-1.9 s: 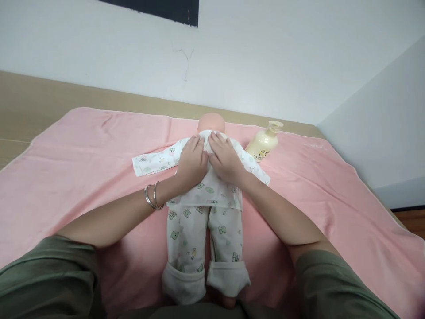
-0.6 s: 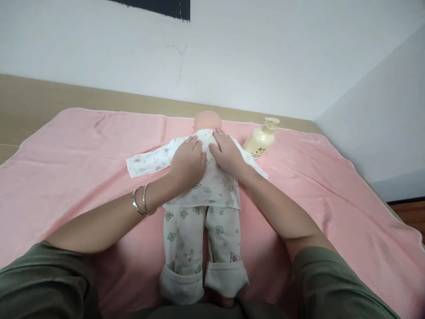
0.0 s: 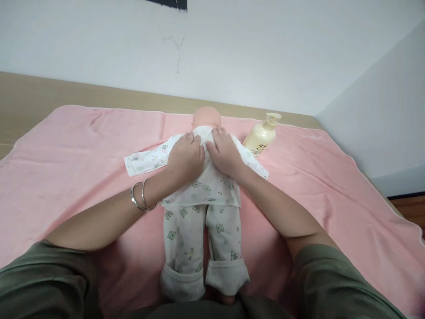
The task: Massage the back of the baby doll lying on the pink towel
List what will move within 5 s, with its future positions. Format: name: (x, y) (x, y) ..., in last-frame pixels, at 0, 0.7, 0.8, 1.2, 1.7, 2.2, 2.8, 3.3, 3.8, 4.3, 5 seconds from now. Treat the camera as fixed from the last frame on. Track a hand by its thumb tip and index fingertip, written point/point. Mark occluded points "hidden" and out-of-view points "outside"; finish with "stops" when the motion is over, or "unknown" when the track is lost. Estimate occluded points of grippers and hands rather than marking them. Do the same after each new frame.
left hand: (201, 145)/(202, 141) (198, 139)/(199, 131) (199, 139)/(199, 131) (198, 139)/(199, 130) (194, 137)/(201, 131) (197, 141)/(199, 135) (206, 153)/(205, 139) (196, 138)/(200, 138) (197, 138)/(198, 130) (200, 143)/(203, 135) (198, 139)/(200, 138)
right hand: (207, 142)/(211, 129) (207, 142)/(209, 128) (207, 143)/(209, 128) (207, 143)/(209, 129) (202, 157)/(200, 141) (210, 144)/(212, 132) (213, 139)/(213, 129) (201, 155)/(200, 137) (207, 143)/(212, 128) (207, 148)/(211, 133) (205, 151)/(210, 137)

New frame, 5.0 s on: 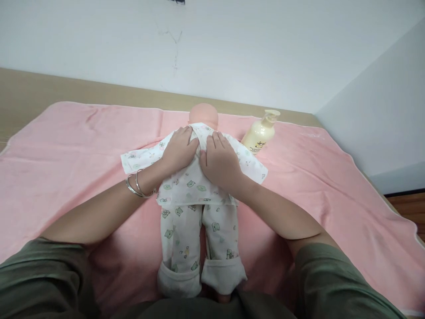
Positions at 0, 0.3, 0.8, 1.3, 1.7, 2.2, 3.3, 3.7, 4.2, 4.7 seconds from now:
left hand: (195, 137)/(198, 136) (200, 146)/(200, 141) (197, 138)/(197, 133) unknown
right hand: (202, 150)/(207, 135) (208, 136)/(210, 131) (204, 144)/(205, 132) (201, 151)/(203, 134) (209, 136)/(210, 127) (207, 140)/(202, 123) (208, 159)/(207, 140) (271, 103)/(273, 86) (257, 104)/(260, 104) (253, 104)/(252, 116)

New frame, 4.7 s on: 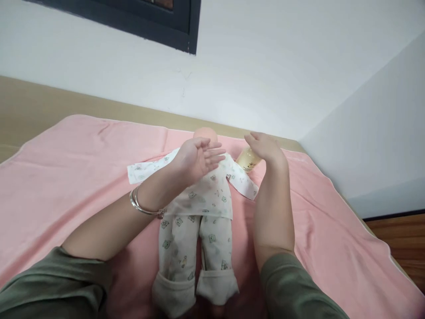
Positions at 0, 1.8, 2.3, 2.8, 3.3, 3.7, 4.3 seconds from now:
left hand: (209, 139)/(221, 142) (192, 133)/(213, 127) (191, 157)/(191, 148) unknown
right hand: (246, 132)/(245, 140) (170, 260)/(175, 202) (174, 219)/(162, 181) (211, 153)/(208, 134) (202, 164)/(195, 151) (208, 155)/(206, 145) (207, 156)/(205, 145)

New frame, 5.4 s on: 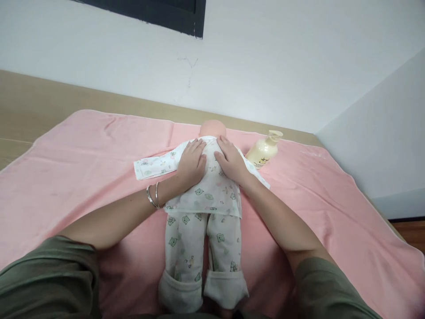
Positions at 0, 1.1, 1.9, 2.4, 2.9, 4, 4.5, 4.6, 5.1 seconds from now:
left hand: (202, 154)/(206, 144) (211, 158)/(210, 148) (205, 154)/(208, 147) (206, 153)/(207, 142) unknown
right hand: (215, 152)/(215, 139) (218, 150)/(217, 142) (214, 155)/(216, 144) (215, 151)/(219, 143) (206, 169)/(206, 149) (213, 157)/(216, 144) (215, 150)/(217, 138) (215, 151)/(217, 139) (212, 156)/(212, 141)

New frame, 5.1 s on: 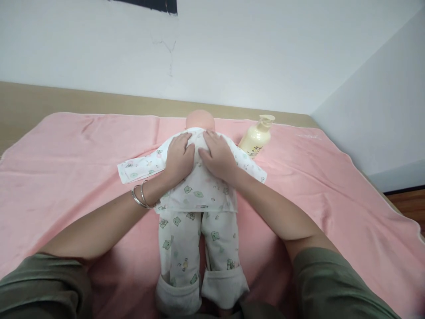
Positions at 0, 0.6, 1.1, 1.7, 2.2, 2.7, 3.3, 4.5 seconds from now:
left hand: (190, 144)/(193, 134) (191, 145)/(194, 135) (199, 151)/(198, 141) (202, 153)/(199, 143) (192, 143)/(195, 143) (201, 156)/(200, 141) (198, 148)/(196, 137) (190, 143)/(196, 141)
right hand: (201, 150)/(200, 134) (203, 146)/(203, 132) (205, 143)/(202, 136) (205, 142)/(203, 129) (201, 146)/(198, 133) (208, 142)/(203, 131) (206, 144)/(200, 133) (198, 151)/(194, 138)

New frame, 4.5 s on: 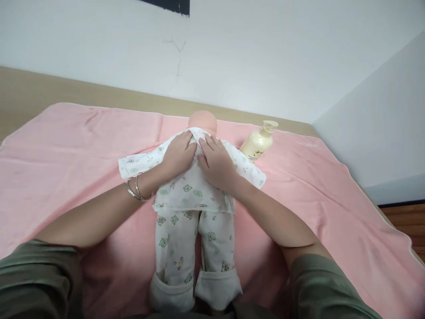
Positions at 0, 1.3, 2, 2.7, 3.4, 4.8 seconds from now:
right hand: (201, 151)/(198, 138) (199, 161)/(193, 144) (205, 146)/(205, 134) (202, 159)/(198, 142) (206, 153)/(203, 139) (204, 151)/(201, 139)

